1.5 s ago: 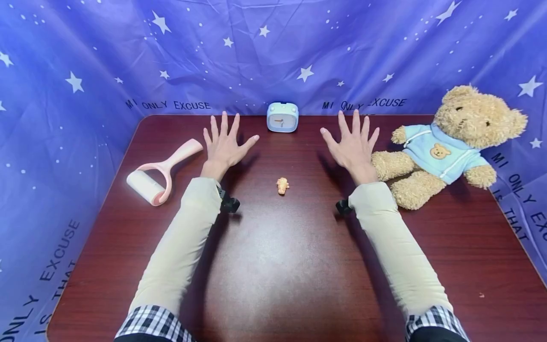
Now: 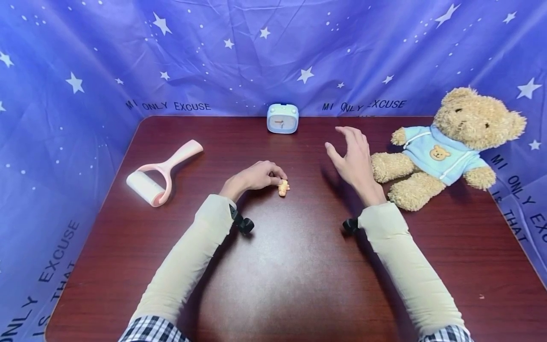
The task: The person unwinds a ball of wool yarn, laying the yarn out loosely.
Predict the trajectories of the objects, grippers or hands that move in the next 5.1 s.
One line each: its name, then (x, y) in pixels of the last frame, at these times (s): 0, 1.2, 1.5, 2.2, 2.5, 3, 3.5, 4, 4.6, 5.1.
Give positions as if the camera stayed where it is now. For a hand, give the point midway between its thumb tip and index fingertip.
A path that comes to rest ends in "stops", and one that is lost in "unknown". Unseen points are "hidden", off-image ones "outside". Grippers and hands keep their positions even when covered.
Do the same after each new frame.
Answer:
small peach yarn ball: (284, 188) (283, 177) (284, 177) (284, 179) (281, 172) (274, 162) (257, 155) (247, 153) (236, 150) (231, 148)
left hand: (288, 182) (284, 171) (285, 171) (284, 172) (283, 166) (271, 158) (254, 152) (244, 151) (231, 149) (227, 147)
right hand: (336, 135) (302, 166) (293, 173) (291, 175) (296, 171) (306, 160) (324, 150) (341, 146) (368, 138) (383, 136)

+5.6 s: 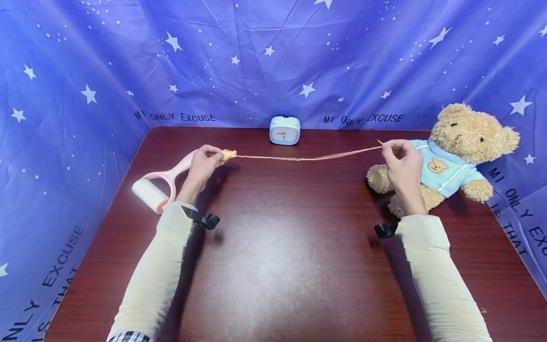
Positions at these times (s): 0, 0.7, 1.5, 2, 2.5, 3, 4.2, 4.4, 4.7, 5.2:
small peach yarn ball: (229, 154) (244, 155) (269, 159) (271, 158) (270, 157) (262, 154) (248, 152) (248, 153) (247, 152) (242, 152)
left hand: (225, 154) (242, 153) (265, 157) (268, 156) (267, 156) (258, 153) (245, 151) (245, 151) (244, 151) (238, 150)
right hand: (389, 145) (361, 162) (324, 169) (284, 165) (276, 163) (299, 156) (364, 141) (375, 138) (385, 137) (400, 132)

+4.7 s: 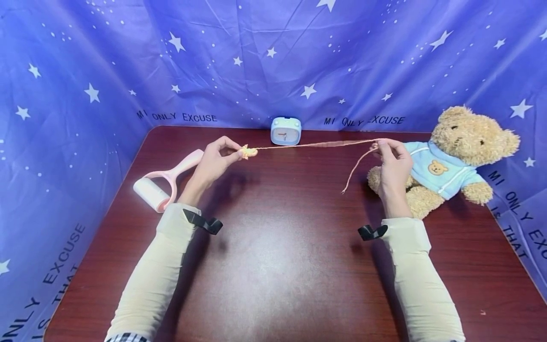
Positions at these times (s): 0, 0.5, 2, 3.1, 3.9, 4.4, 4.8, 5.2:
small peach yarn ball: (249, 152) (243, 152) (255, 156) (265, 157) (268, 156) (268, 157) (265, 155) (260, 154)
left hand: (245, 151) (239, 150) (251, 155) (261, 155) (264, 153) (263, 154) (260, 153) (255, 152)
right hand: (385, 139) (400, 133) (332, 172) (318, 165) (271, 167) (279, 162) (297, 158) (313, 152)

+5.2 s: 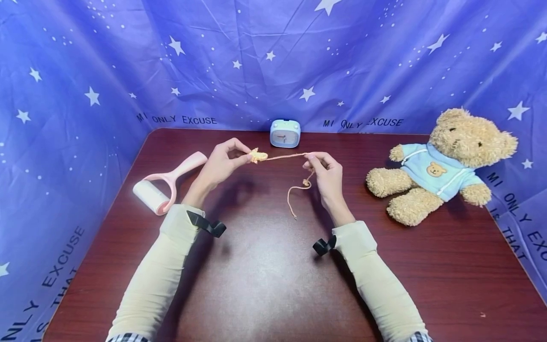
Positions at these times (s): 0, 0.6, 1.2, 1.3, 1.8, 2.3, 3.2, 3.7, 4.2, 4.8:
right hand: (312, 154) (340, 148) (361, 147) (363, 148) (372, 148) (348, 161) (316, 162) (283, 161) (274, 164) (294, 162)

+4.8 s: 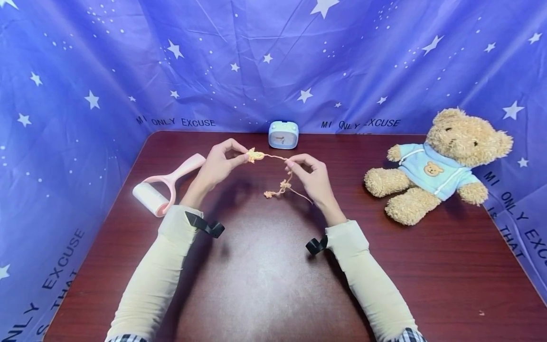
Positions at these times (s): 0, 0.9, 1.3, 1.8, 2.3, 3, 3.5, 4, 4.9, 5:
small peach yarn ball: (256, 156) (254, 155) (251, 155) (249, 155) (247, 154) (242, 151) (238, 148) (232, 146) (220, 143) (222, 142)
left hand: (252, 154) (250, 154) (247, 154) (245, 153) (243, 153) (238, 151) (233, 147) (228, 146) (215, 141) (217, 141)
right hand: (292, 163) (326, 153) (338, 151) (354, 148) (367, 147) (376, 149) (387, 150) (392, 152) (384, 155) (375, 156)

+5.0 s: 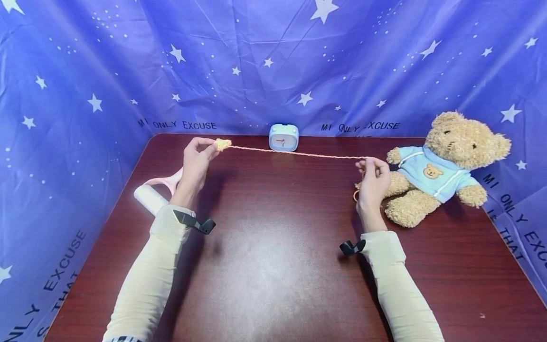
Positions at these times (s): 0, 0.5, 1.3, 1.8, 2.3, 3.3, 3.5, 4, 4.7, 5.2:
small peach yarn ball: (223, 144) (239, 148) (253, 152) (255, 153) (249, 152) (235, 152) (232, 151) (230, 151) (230, 150) (238, 150)
left hand: (218, 143) (234, 146) (247, 149) (250, 150) (246, 150) (239, 148) (234, 144) (233, 147) (229, 145) (240, 147)
right hand: (374, 158) (346, 171) (283, 160) (259, 159) (286, 152) (345, 141) (354, 141) (360, 142) (352, 151) (326, 170)

